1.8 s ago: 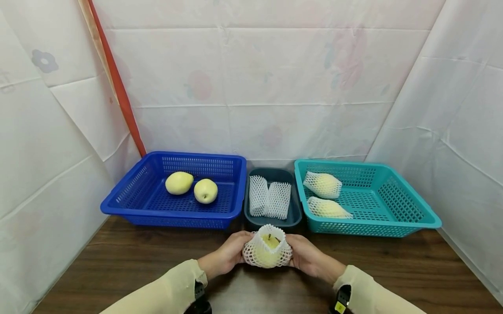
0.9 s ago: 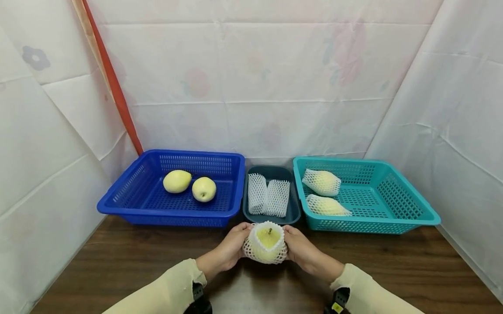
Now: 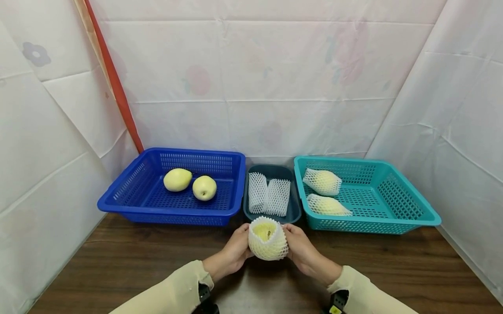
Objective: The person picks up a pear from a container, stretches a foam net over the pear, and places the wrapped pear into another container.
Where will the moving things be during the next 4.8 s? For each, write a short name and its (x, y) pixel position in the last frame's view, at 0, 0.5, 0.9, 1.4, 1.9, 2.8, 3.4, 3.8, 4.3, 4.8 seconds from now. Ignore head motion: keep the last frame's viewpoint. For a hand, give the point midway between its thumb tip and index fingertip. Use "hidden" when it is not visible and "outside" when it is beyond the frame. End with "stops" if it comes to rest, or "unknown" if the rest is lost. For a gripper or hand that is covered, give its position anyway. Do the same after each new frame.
yellow pear: (267, 240) (267, 242) (265, 242) (260, 238) (267, 237) (316, 189) (353, 170) (361, 171) (360, 172) (359, 182)
white foam net: (268, 242) (267, 243) (265, 243) (260, 240) (267, 237) (316, 186) (352, 168) (359, 169) (357, 170) (356, 180)
left hand: (253, 228) (253, 231) (255, 229) (254, 227) (260, 228) (237, 205) (223, 204) (223, 207) (220, 213) (219, 214)
right hand: (268, 230) (264, 234) (263, 232) (268, 225) (257, 237) (308, 188) (347, 170) (357, 172) (358, 174) (356, 185)

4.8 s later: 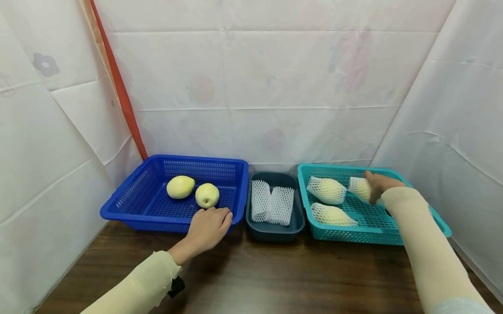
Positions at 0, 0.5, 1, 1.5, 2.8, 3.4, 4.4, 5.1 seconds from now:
yellow pear: (364, 189) (357, 198) (370, 201) stops
white foam net: (361, 188) (355, 197) (368, 200) stops
yellow pear: (207, 195) (207, 195) (207, 195) (207, 195) (207, 195) (207, 195) (209, 195) (217, 184)
left hand: (221, 221) (220, 222) (220, 221) (219, 220) (224, 214) (199, 185) (204, 189) (211, 178)
right hand: (361, 192) (357, 196) (358, 192) (342, 194) (307, 226) stops

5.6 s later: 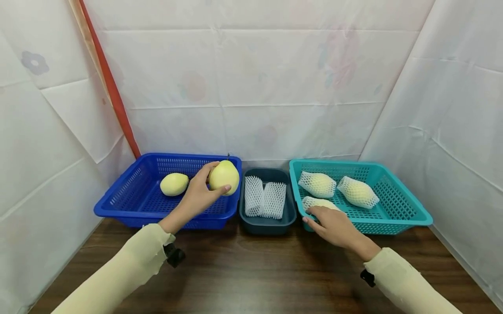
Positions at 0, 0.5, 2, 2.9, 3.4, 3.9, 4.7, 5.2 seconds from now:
yellow pear: (224, 178) (247, 197) (262, 245) (261, 252) stops
white foam net: (254, 195) (254, 195) (254, 195) (254, 195) (254, 195) (254, 195) (247, 194) (250, 185)
left hand: (218, 175) (240, 195) (254, 246) (253, 255) stops
right hand: (298, 217) (273, 203) (259, 244) (258, 253) (263, 230) (249, 197) (248, 197) (253, 177)

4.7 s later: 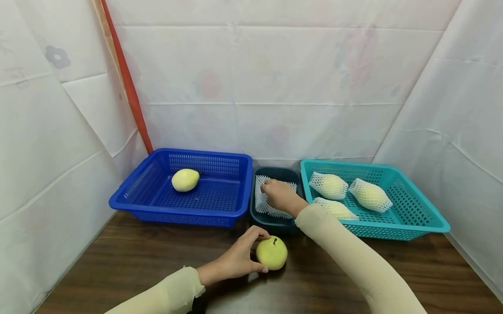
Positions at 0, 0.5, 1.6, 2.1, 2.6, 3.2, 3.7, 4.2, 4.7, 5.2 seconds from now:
white foam net: (262, 194) (265, 185) (282, 176) (288, 193) (288, 214) (281, 221) (277, 218) (280, 224) (268, 216) (276, 219)
left hand: (263, 255) (263, 254) (263, 254) (264, 252) (252, 216) (255, 207) (258, 204) stops
right hand: (258, 196) (264, 177) (288, 165) (296, 181) (299, 201) (291, 209) (281, 202) unknown

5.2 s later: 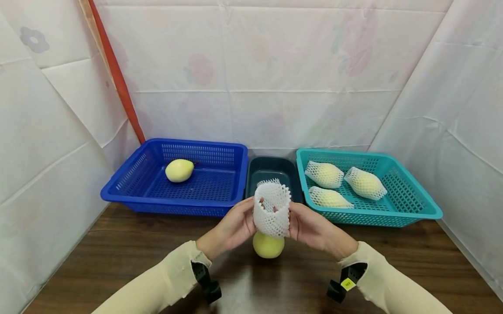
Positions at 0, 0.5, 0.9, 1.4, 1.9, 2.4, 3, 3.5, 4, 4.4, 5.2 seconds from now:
yellow pear: (269, 242) (269, 242) (269, 242) (269, 242) (270, 242) (270, 242) (268, 237) (267, 236) (269, 233) (270, 228) (263, 219)
white foam net: (272, 210) (272, 221) (270, 231) (269, 238) (269, 241) (269, 242) (269, 238) (267, 236) (269, 233) (269, 226) (262, 218)
left hand: (256, 197) (255, 208) (255, 218) (253, 224) (252, 228) (250, 230) (248, 225) (246, 222) (248, 219) (251, 218) (246, 211)
right hand: (269, 199) (274, 208) (273, 221) (273, 228) (272, 230) (274, 230) (273, 224) (273, 223) (273, 219) (274, 216) (269, 209)

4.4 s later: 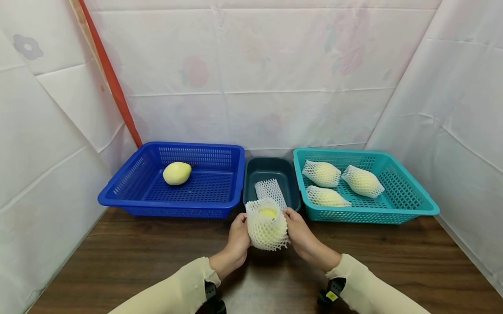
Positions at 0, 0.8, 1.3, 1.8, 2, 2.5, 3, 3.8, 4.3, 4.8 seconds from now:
yellow pear: (267, 228) (260, 219) (259, 220) (260, 216) (257, 217) (262, 223) (265, 223) (283, 196) (318, 164) (351, 158)
white foam net: (267, 226) (260, 218) (259, 220) (260, 218) (257, 219) (262, 225) (265, 224) (281, 199) (317, 166) (350, 158)
left hand: (249, 218) (243, 212) (243, 212) (247, 209) (246, 209) (251, 215) (253, 217) (254, 217) (233, 198) (215, 189)
right hand: (272, 216) (267, 209) (267, 212) (267, 213) (268, 215) (258, 222) (256, 223) (275, 197) (311, 166) (344, 159)

